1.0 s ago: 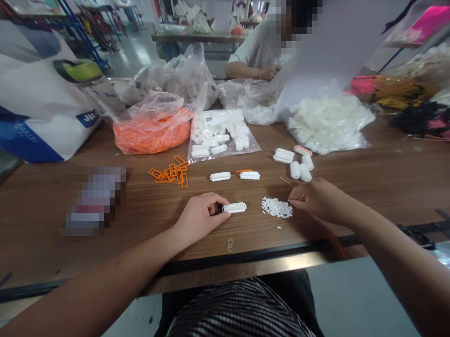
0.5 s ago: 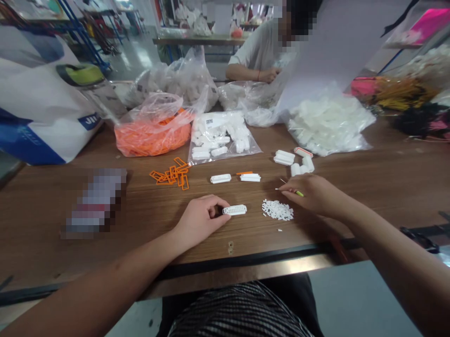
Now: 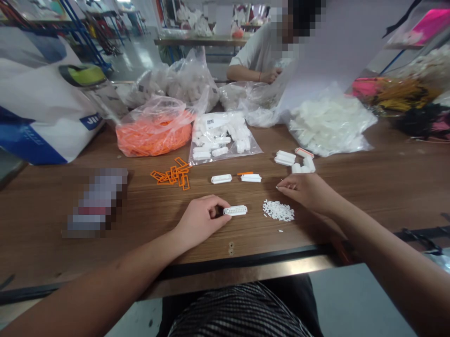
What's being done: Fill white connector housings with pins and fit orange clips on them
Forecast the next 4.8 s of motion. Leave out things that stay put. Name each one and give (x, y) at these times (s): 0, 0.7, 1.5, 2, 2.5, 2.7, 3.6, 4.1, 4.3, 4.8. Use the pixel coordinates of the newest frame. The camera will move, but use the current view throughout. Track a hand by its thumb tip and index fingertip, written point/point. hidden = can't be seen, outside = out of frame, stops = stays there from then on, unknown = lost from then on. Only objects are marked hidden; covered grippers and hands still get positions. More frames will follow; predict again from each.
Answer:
left hand: (228, 215)/(229, 211) (229, 216)/(229, 211) (229, 217)/(230, 214) (230, 217)/(231, 213) (229, 217)/(232, 213) (230, 217)/(231, 213) (231, 215)/(233, 209) (226, 201)/(225, 211) (226, 200)/(225, 211) (232, 218)/(232, 207)
right hand: (280, 188)/(278, 190) (269, 189)/(270, 195) (235, 209)/(237, 213) (233, 207)/(234, 210) (238, 209)/(235, 214) (235, 209)/(240, 214) (244, 212)/(246, 217) (230, 207)/(229, 214) (228, 206)/(228, 212) (237, 208)/(238, 212)

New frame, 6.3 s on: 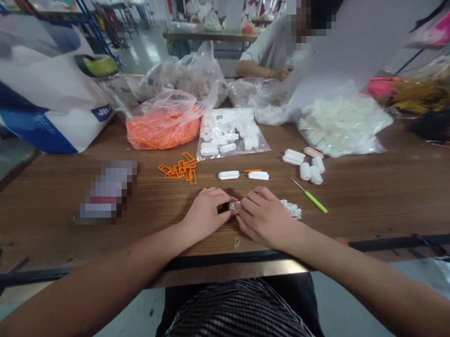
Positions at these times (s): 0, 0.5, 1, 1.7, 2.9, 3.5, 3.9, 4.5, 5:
right hand: (237, 214)/(239, 214) (288, 201)/(287, 204) (291, 194)/(288, 198) (293, 191)/(291, 195) (238, 204)/(241, 208) (242, 209)/(245, 212) (291, 193)/(288, 198) (286, 191)/(288, 197) (244, 201)/(243, 207)

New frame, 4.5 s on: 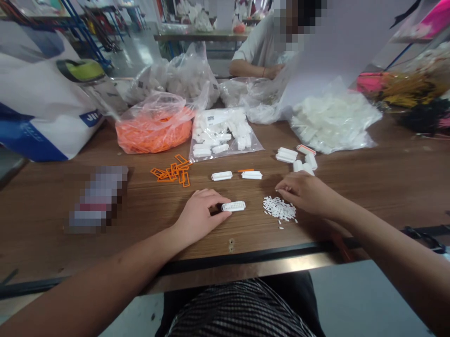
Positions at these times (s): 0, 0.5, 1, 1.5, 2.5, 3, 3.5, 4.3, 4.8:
right hand: (279, 190)/(281, 196) (237, 202)/(236, 208) (236, 202)/(236, 209) (243, 206)/(239, 211) (281, 196)/(280, 200) (281, 192)/(280, 196) (282, 193)/(282, 198) (257, 198)/(260, 205) (238, 206)/(239, 211)

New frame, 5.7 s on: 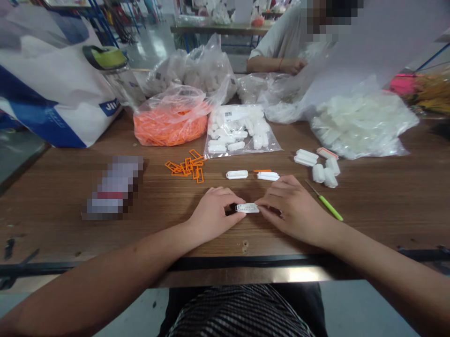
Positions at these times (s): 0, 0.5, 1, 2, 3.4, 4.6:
left hand: (245, 213)/(247, 206) (245, 212)/(246, 206) (245, 212)/(246, 206) (245, 198)/(244, 210) (248, 216)/(243, 209) (246, 214)/(244, 209)
right hand: (259, 205)/(258, 212) (256, 206)/(259, 213) (259, 207)/(258, 212) (248, 200)/(248, 204) (252, 206)/(257, 215) (270, 202)/(263, 205)

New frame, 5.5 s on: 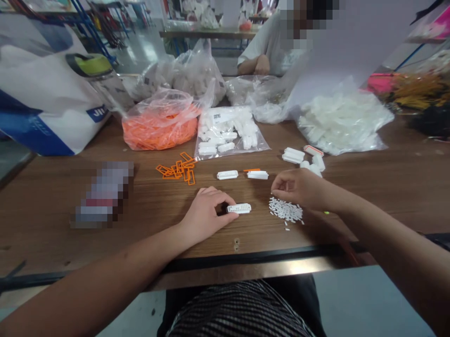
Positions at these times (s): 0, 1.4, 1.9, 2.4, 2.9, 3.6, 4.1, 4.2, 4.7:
right hand: (273, 194)/(274, 197) (282, 193)/(283, 198) (281, 194)/(281, 199) (280, 191)/(279, 196) (280, 191)/(279, 198) (272, 190)/(273, 194) (244, 205)/(247, 209) (244, 205)/(246, 209) (248, 213)/(246, 213)

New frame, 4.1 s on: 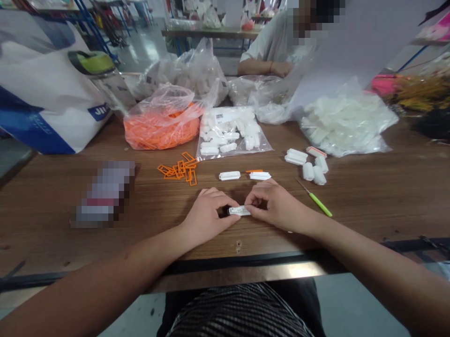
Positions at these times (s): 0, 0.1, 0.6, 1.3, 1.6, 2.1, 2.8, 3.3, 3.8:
right hand: (247, 206)/(249, 210) (246, 207)/(249, 211) (251, 215)/(249, 215) (283, 196)/(279, 200) (285, 195)/(287, 200) (285, 195)/(285, 201) (248, 209)/(249, 213) (245, 207)/(248, 212) (248, 213)/(251, 218)

